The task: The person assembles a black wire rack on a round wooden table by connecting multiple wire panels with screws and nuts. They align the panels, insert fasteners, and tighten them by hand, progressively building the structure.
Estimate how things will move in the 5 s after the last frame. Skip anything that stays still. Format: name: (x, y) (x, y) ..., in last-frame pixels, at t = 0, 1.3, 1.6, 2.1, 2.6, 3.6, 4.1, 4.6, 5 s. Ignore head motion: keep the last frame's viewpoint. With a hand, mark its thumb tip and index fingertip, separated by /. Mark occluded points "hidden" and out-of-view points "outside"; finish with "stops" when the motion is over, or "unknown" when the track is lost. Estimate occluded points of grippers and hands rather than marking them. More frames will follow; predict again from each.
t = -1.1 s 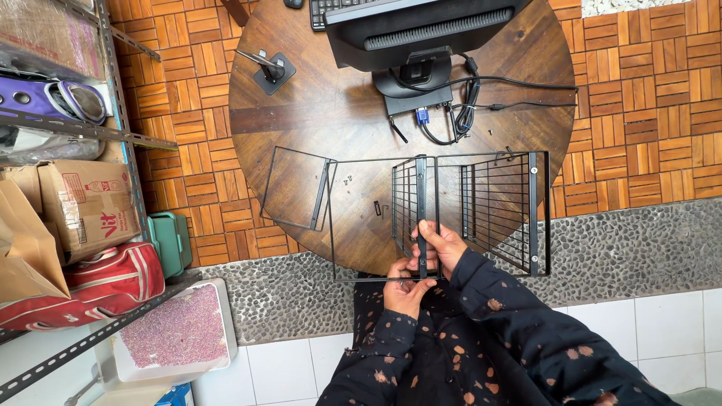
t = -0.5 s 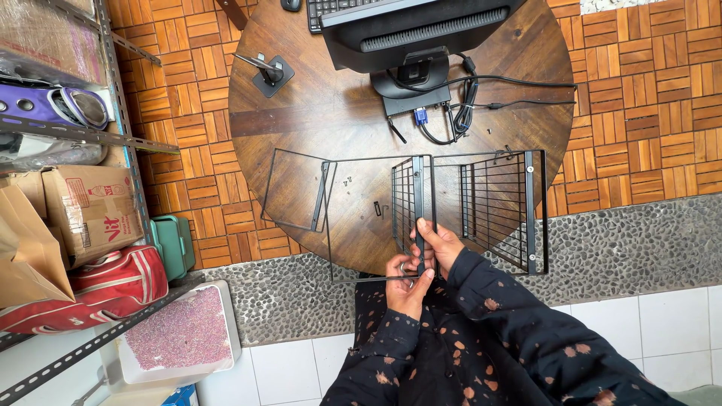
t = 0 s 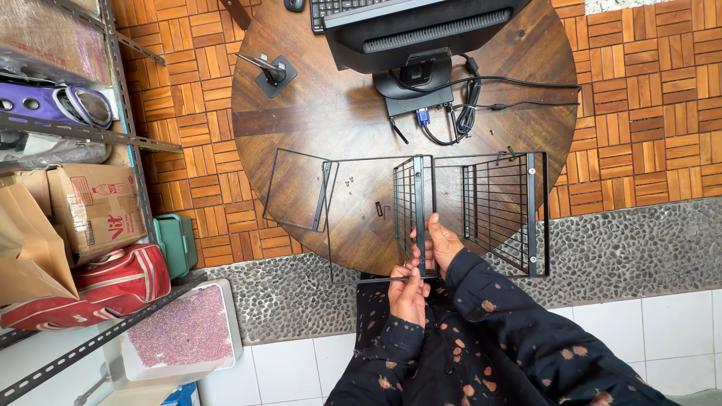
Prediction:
right hand: (434, 214)/(414, 235) (419, 222)/(412, 239) (419, 222)/(415, 235) (418, 224)/(415, 236) (418, 224)/(415, 238) (432, 213)/(412, 236) (416, 223)/(413, 239) stops

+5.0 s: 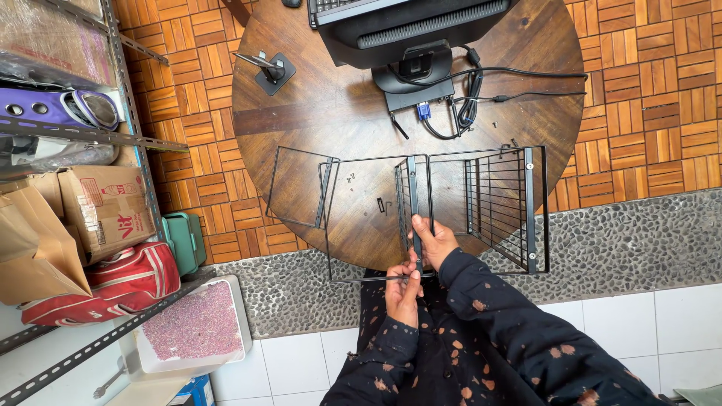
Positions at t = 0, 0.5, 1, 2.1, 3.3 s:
black wire rack: (433, 212) (435, 211) (435, 212) (435, 212) (449, 225)
left hand: (415, 273)/(410, 272) (417, 273)/(412, 272) (416, 275)/(411, 274) (418, 273)/(412, 271) (390, 223)/(382, 221)
right hand: (416, 217)/(413, 235) (417, 214)/(412, 234) (419, 213)/(412, 236) (414, 217)/(412, 236) (431, 236)/(425, 254)

